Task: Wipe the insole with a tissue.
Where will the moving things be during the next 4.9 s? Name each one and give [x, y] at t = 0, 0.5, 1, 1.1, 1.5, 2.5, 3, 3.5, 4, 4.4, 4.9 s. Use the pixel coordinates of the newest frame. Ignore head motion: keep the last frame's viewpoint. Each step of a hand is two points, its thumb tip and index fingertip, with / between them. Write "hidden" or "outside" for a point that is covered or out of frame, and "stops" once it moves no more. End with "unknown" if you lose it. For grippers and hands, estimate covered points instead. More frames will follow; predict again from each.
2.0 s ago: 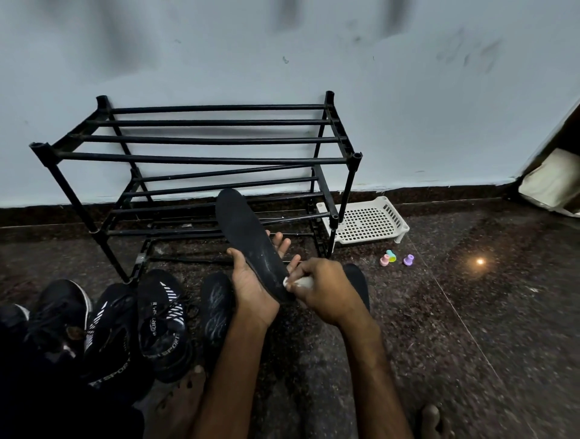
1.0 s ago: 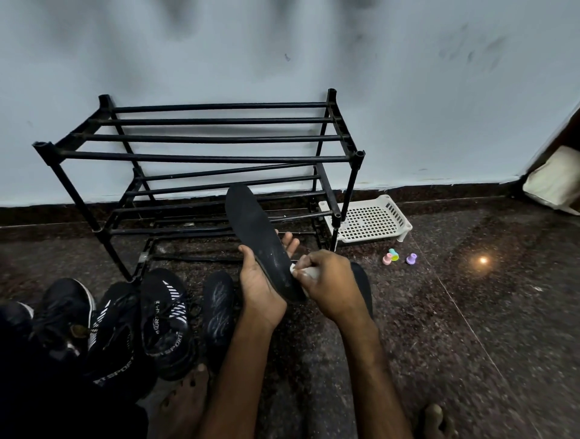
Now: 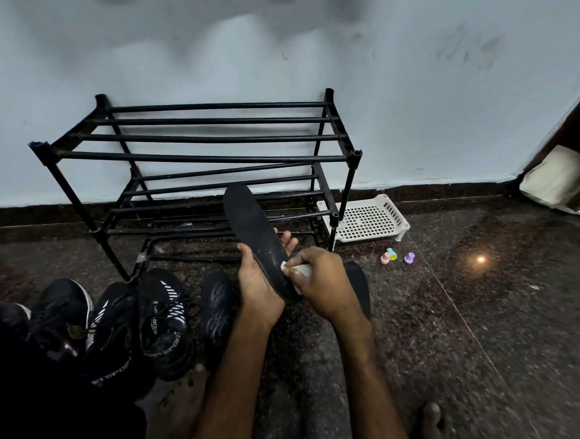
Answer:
plain black insole: [260, 241] [264, 240] [274, 241] [277, 239] [284, 240] [296, 243] [304, 255] [308, 271] [307, 268] [299, 264] [295, 257]
white tissue: [297, 271] [302, 276] [292, 270] [305, 262] [313, 265] [304, 254] [312, 245] [312, 243] [364, 243] [337, 259] [342, 263]
left hand: [244, 241]/[282, 234] [249, 241]/[288, 235] [259, 240]/[305, 242] [261, 240]/[308, 241] [271, 240]/[315, 245] [279, 244]/[316, 248] [288, 251]/[317, 256] [295, 253]/[328, 269] [291, 251]/[327, 270] [283, 249]/[317, 269] [278, 244]/[313, 261]
right hand: [283, 271]/[286, 270] [290, 272]/[294, 271] [279, 267]/[281, 265] [295, 257]/[300, 258] [302, 259]/[305, 261] [295, 253]/[298, 250] [309, 244]/[308, 239] [310, 245]/[306, 237] [358, 240]/[360, 232] [336, 263]/[335, 257] [339, 262]/[338, 256]

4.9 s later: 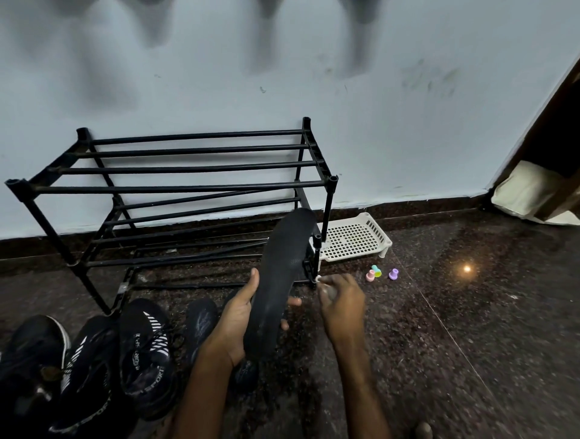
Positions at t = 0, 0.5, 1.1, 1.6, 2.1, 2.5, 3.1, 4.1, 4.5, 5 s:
plain black insole: [277, 282] [254, 272] [256, 273] [258, 268] [259, 263] [273, 277] [282, 284] [279, 291] [281, 307] [278, 311]
white tissue: [324, 285] [280, 303] [292, 346] [283, 291] [276, 307] [307, 242] [303, 279] [319, 283] [330, 248] [299, 275]
left hand: [260, 271]/[295, 286] [236, 267]/[273, 270] [238, 269]/[267, 267] [237, 264]/[276, 263] [236, 260]/[263, 248] [268, 269]/[284, 261] [269, 274]/[289, 266] [265, 280]/[283, 270] [271, 291]/[292, 287] [270, 295]/[287, 290]
right hand: [321, 284]/[321, 279] [270, 299]/[271, 296] [280, 334]/[278, 331] [272, 292]/[272, 287] [263, 306]/[263, 303] [309, 246]/[307, 239] [295, 281]/[294, 276] [309, 275]/[310, 269] [332, 253]/[330, 245] [300, 280]/[299, 275]

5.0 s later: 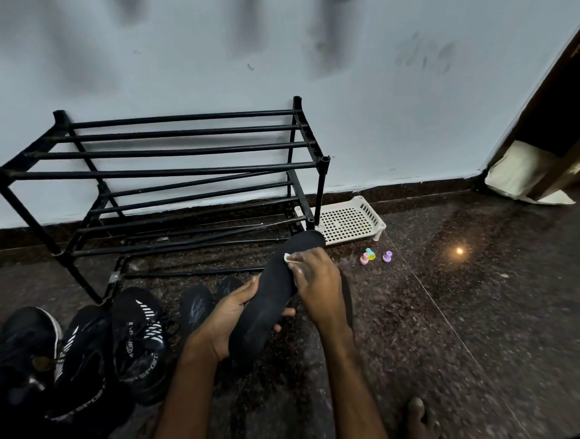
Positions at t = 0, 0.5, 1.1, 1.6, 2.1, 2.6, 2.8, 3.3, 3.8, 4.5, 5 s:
plain black insole: [270, 294] [264, 302] [274, 296] [301, 315] [322, 301] [316, 306] [313, 301] [296, 299] stops
white tissue: [292, 259] [296, 303] [309, 353] [331, 387] [345, 371] [348, 369] [348, 368] [325, 340] [294, 368] [297, 327] [290, 330]
black insole with white marks: [228, 288] [228, 288] [228, 288] [228, 288] [228, 288] [228, 288] [228, 288] [228, 288] [238, 311] [233, 311] [221, 341]
left hand: [263, 279]/[280, 274] [237, 291]/[262, 283] [252, 288]/[272, 286] [281, 317]/[283, 315] [302, 315]/[300, 311] [292, 322]/[289, 314] [291, 315]/[287, 309] [244, 312]/[242, 304] [232, 329]/[217, 328] [249, 317]/[243, 300] [208, 263]/[246, 264]
right hand: [294, 263]/[292, 259] [287, 296]/[288, 294] [297, 347]/[297, 345] [329, 379]/[329, 381] [345, 362]/[342, 364] [344, 361]/[342, 363] [345, 359]/[344, 362] [322, 334]/[319, 334] [293, 362]/[294, 368] [299, 312]/[296, 310] [275, 320]/[279, 323]

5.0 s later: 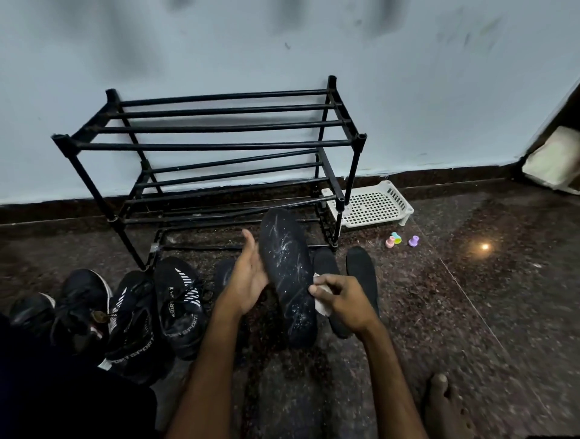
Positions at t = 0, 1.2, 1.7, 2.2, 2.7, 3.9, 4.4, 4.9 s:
white tissue: [322, 297] [294, 285] [293, 300] [290, 230] [274, 236] [309, 325] [298, 323] [331, 239]
black insole with white marks: [289, 274] [267, 239] [259, 243] [269, 248] [275, 253] [269, 248] [259, 240] [277, 281]
left hand: [249, 230]/[282, 235] [237, 200]/[285, 196] [223, 202]/[275, 197] [242, 204]/[284, 205] [246, 201]/[289, 202] [231, 205]/[275, 203] [216, 204]/[263, 198] [256, 225]/[300, 240]
right hand: [308, 287]/[312, 290] [292, 281]/[308, 268] [292, 300]/[305, 287] [292, 228]/[308, 213] [276, 234]/[294, 218] [310, 316]/[310, 309] [300, 310]/[303, 305] [326, 230]/[331, 229]

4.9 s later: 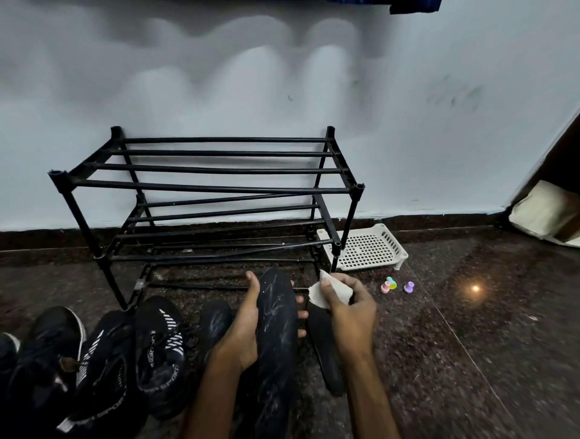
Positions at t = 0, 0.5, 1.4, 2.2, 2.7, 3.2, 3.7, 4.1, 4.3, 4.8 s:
white tissue: [329, 291] [303, 278] [294, 272] [288, 281] [308, 272] [291, 273] [306, 281] [311, 274] [293, 281] [308, 274]
black insole with white marks: [275, 348] [284, 352] [286, 346] [280, 351] [284, 352] [283, 357] [281, 354] stops
left hand: [252, 271]/[297, 289] [262, 266]/[308, 281] [260, 264]/[308, 284] [261, 265]/[312, 287] [264, 266]/[316, 288] [260, 264]/[317, 284] [253, 262]/[311, 287] [264, 264]/[321, 288] stops
right hand: [324, 280]/[329, 279] [303, 288]/[301, 280] [291, 276]/[285, 270] [285, 285]/[279, 278] [309, 272]/[305, 266] [289, 277]/[283, 271] [303, 285]/[297, 278] [312, 278]/[305, 275] [293, 286]/[285, 282] [309, 278]/[301, 273]

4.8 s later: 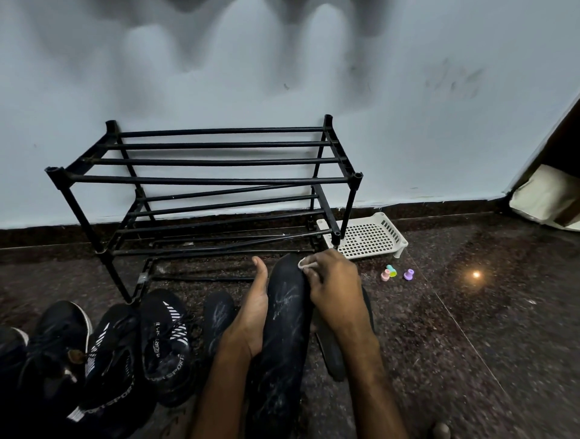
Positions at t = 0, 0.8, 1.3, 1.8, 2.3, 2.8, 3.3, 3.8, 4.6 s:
white tissue: [307, 263] [304, 264] [294, 259] [299, 270] [310, 271] [304, 261] [323, 262] [318, 274] [324, 275]
black insole with white marks: [282, 340] [285, 344] [284, 346] [280, 344] [282, 346] [278, 342] [271, 344] [273, 343] [272, 322]
right hand: [308, 268]/[301, 263] [306, 268]/[299, 263] [296, 260]/[287, 254] [299, 274]/[292, 270] [310, 275]/[304, 272] [305, 265]/[300, 256] [322, 266]/[320, 259] [306, 263]/[306, 270] [328, 267]/[318, 266]

